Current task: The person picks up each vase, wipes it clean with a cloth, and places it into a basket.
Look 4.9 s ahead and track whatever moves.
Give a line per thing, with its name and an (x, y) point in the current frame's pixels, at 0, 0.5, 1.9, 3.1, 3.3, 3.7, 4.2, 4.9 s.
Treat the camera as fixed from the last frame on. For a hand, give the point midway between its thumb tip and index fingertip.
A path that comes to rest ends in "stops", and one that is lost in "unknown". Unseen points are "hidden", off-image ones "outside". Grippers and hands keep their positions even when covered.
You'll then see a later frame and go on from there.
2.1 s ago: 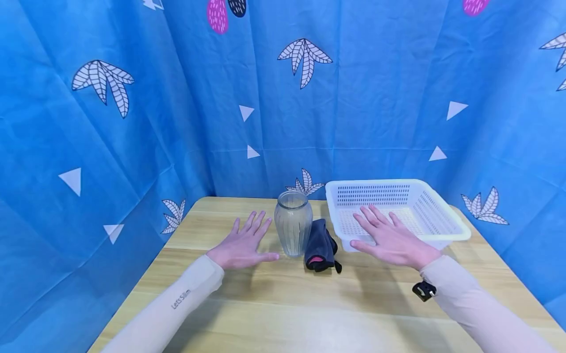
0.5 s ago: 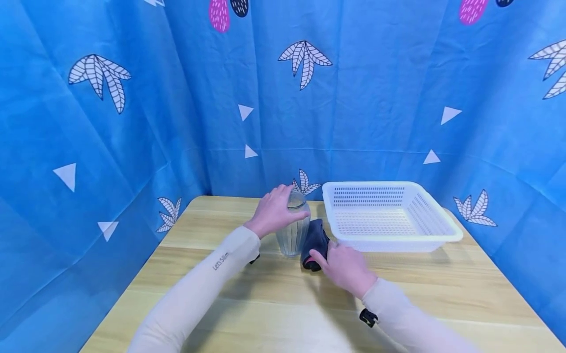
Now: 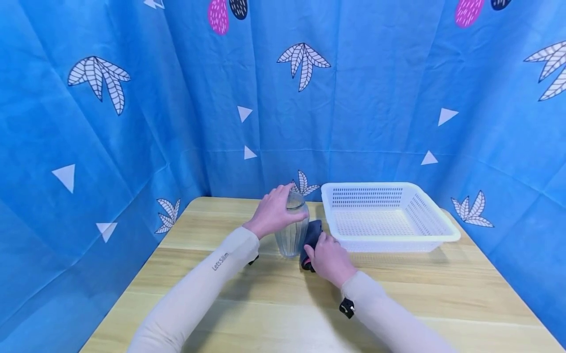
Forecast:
dark gray and pink cloth: (310, 245) (309, 245) (307, 227) (305, 241) (307, 225) (306, 224) (304, 248) (305, 219)
right hand: (312, 242) (311, 241) (303, 216) (304, 228) (306, 214) (304, 215) (300, 239) (300, 208)

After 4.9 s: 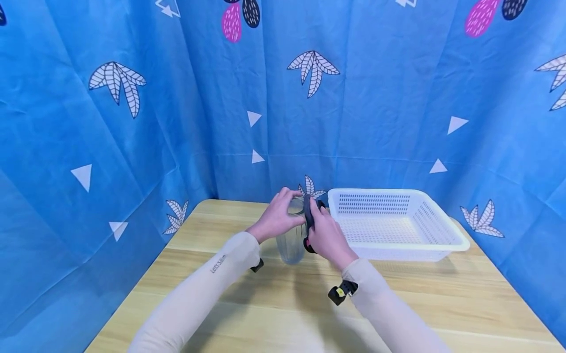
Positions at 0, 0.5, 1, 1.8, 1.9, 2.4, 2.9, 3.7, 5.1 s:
dark gray and pink cloth: (311, 223) (310, 254) (312, 239) (310, 242) (309, 251) (312, 242) (313, 221) (312, 252) (311, 252)
right hand: (307, 212) (305, 238) (310, 226) (308, 228) (306, 235) (309, 227) (309, 209) (310, 237) (307, 238)

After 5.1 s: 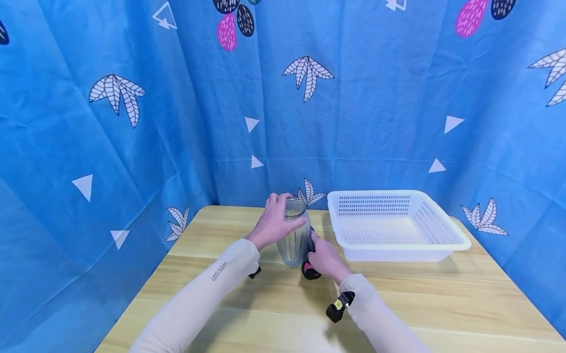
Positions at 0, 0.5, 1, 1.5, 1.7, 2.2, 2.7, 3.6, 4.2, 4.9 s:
dark gray and pink cloth: (310, 255) (311, 225) (309, 239) (310, 253) (312, 241) (308, 230) (308, 258) (308, 227) (309, 256) (310, 223)
right hand: (307, 241) (306, 214) (308, 227) (306, 238) (308, 227) (305, 216) (305, 245) (305, 215) (305, 244) (305, 210)

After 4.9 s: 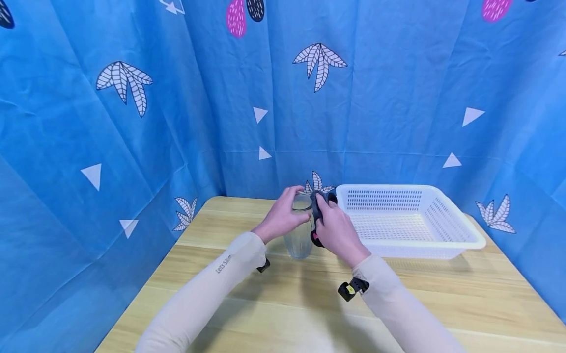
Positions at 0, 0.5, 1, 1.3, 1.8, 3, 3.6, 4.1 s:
dark gray and pink cloth: (318, 219) (317, 233) (319, 247) (322, 226) (319, 226) (319, 222) (318, 250) (319, 222)
right hand: (314, 205) (316, 222) (315, 232) (319, 213) (318, 213) (315, 209) (315, 236) (316, 209)

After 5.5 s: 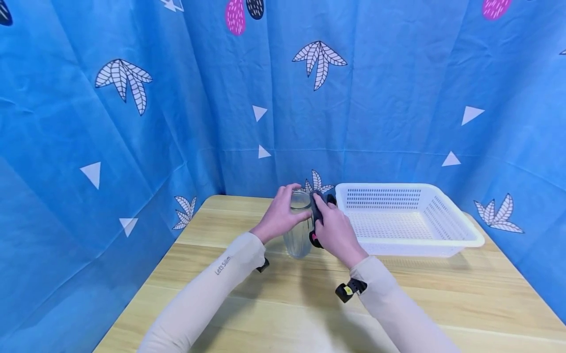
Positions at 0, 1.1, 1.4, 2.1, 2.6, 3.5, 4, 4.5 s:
dark gray and pink cloth: (317, 219) (318, 245) (319, 223) (316, 248) (318, 238) (318, 234) (321, 238) (320, 217)
right hand: (312, 206) (315, 230) (315, 210) (313, 235) (316, 226) (314, 226) (316, 225) (316, 205)

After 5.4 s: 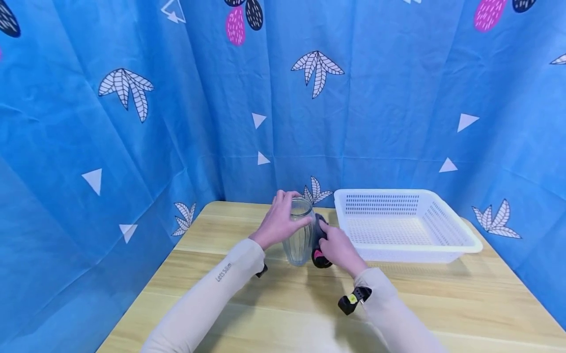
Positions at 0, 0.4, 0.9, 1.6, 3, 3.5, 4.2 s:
dark gray and pink cloth: (320, 241) (318, 223) (316, 252) (320, 225) (318, 226) (316, 254) (317, 230)
right hand: (316, 228) (314, 210) (313, 239) (317, 212) (314, 214) (312, 242) (314, 217)

